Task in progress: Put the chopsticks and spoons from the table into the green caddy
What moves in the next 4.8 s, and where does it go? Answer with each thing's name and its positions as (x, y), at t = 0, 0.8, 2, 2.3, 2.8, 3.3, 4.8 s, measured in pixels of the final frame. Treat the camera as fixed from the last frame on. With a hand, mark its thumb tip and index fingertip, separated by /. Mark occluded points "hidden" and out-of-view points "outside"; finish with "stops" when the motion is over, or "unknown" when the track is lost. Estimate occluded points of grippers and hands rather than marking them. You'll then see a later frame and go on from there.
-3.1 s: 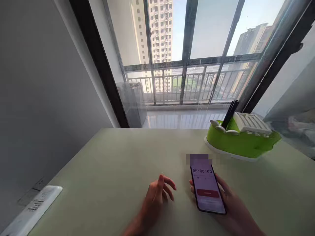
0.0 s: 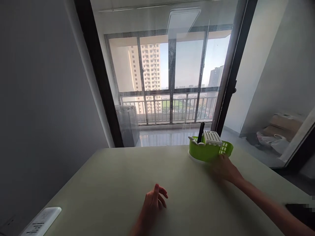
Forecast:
bunch of black chopsticks: (201, 134) (201, 134) (112, 198) (108, 211) (114, 213) (112, 218) (112, 218)
bunch of white spoons: (195, 140) (195, 140) (195, 140) (195, 140) (195, 140) (195, 140) (148, 153)
left hand: (157, 183)/(168, 198) (136, 157)/(141, 159) (118, 159)/(115, 166) (118, 175)/(119, 177) (124, 180)/(122, 179) (162, 164)/(161, 157) (142, 145)/(143, 150)

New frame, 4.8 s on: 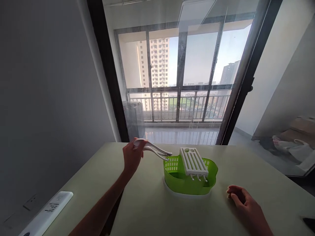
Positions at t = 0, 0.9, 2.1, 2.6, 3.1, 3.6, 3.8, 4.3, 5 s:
green utensil caddy: (190, 176) (190, 176) (190, 176) (161, 153) (137, 152) (134, 152) stops
bunch of white spoons: (153, 149) (127, 202) (132, 200) stops
left hand: (147, 141)/(148, 146) (142, 177)/(134, 184) (213, 190)/(204, 165) (166, 150)/(166, 142) (138, 146)/(139, 141) (161, 177)/(164, 165) (180, 192)/(183, 179) (179, 196)/(182, 185) (179, 198)/(183, 187)
right hand: (231, 192)/(230, 189) (231, 195)/(230, 192) (229, 193)/(228, 191) (230, 193)/(227, 190) (229, 193)/(227, 190) (224, 191)/(222, 190) (209, 185)/(207, 185) (199, 181)/(196, 180) (199, 180)/(196, 180)

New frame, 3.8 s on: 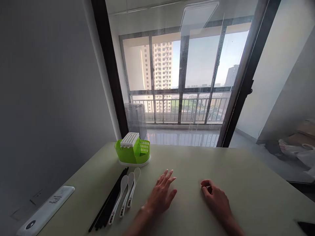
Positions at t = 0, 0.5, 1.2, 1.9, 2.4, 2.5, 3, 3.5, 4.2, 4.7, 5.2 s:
bunch of black chopsticks: (110, 200) (110, 200) (110, 200) (110, 200) (110, 200) (110, 200) (110, 200) (108, 198) (101, 193) (172, 196) (178, 198)
left hand: (175, 192)/(177, 179) (174, 196)/(177, 185) (174, 197)/(177, 187) (173, 199)/(177, 188) (147, 189)/(150, 179) (131, 186)/(134, 177) (109, 204)/(107, 190) (109, 201)/(109, 197) (112, 187)/(112, 189) (182, 205)/(181, 205) (188, 195)/(178, 209)
right hand: (204, 187)/(202, 187) (194, 182)/(191, 181) (194, 181)/(191, 181) (194, 182)/(192, 182) (194, 183)/(192, 182) (195, 183)/(192, 182) (195, 184)/(192, 183) (195, 184)/(193, 183) (195, 183)/(192, 183) (192, 186)/(189, 183) (189, 188)/(185, 186)

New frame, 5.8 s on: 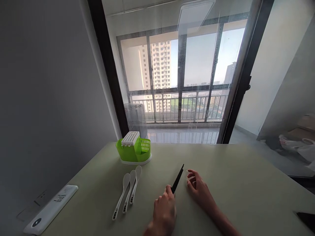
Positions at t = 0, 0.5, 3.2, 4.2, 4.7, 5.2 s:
green utensil caddy: (134, 150) (134, 150) (134, 150) (135, 150) (163, 152) (184, 156)
bunch of black chopsticks: (173, 190) (168, 193) (169, 203) stops
bunch of white spoons: (128, 190) (128, 190) hidden (198, 210) stops
right hand: (188, 181)/(187, 173) (187, 182)/(185, 176) (188, 178)/(186, 173) (187, 179)/(184, 177) (186, 180)/(183, 178) (185, 181)/(183, 181)

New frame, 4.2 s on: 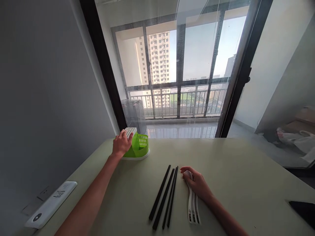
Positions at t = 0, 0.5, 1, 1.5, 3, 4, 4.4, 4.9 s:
green utensil caddy: (132, 146) (160, 148) (181, 151) stops
pair of black chopsticks: (160, 192) (160, 192) (160, 192) (160, 192) (160, 192) (160, 192) (153, 182) (150, 175)
left hand: (132, 134)/(128, 131) (164, 137)/(161, 132) (187, 141)/(183, 134) (145, 156)/(150, 166) (149, 169)/(149, 176) (161, 190)/(157, 187) (154, 183)/(156, 178) (153, 174)/(151, 174)
right hand: (183, 173)/(181, 171) (182, 174)/(180, 172) (182, 175)/(180, 175) (184, 174)/(182, 174) (220, 213)/(224, 204) (220, 215)/(220, 205) stops

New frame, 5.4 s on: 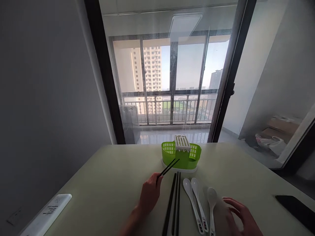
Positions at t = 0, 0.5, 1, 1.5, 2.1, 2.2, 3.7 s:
pair of black chopsticks: (160, 176) (163, 175) (163, 177) (164, 179) (182, 153) (186, 141) (172, 145)
left hand: (161, 177)/(162, 179) (163, 178)/(166, 182) (165, 178)/(169, 185) (167, 187)/(170, 187) (170, 188)/(170, 183) (168, 184)/(169, 182) (169, 188)/(170, 192)
right hand: (225, 207)/(224, 200) (164, 165)/(164, 171) (161, 164)/(165, 173) (164, 165)/(166, 173) (193, 143)/(189, 149) (198, 131)/(193, 137) (172, 138)/(175, 136)

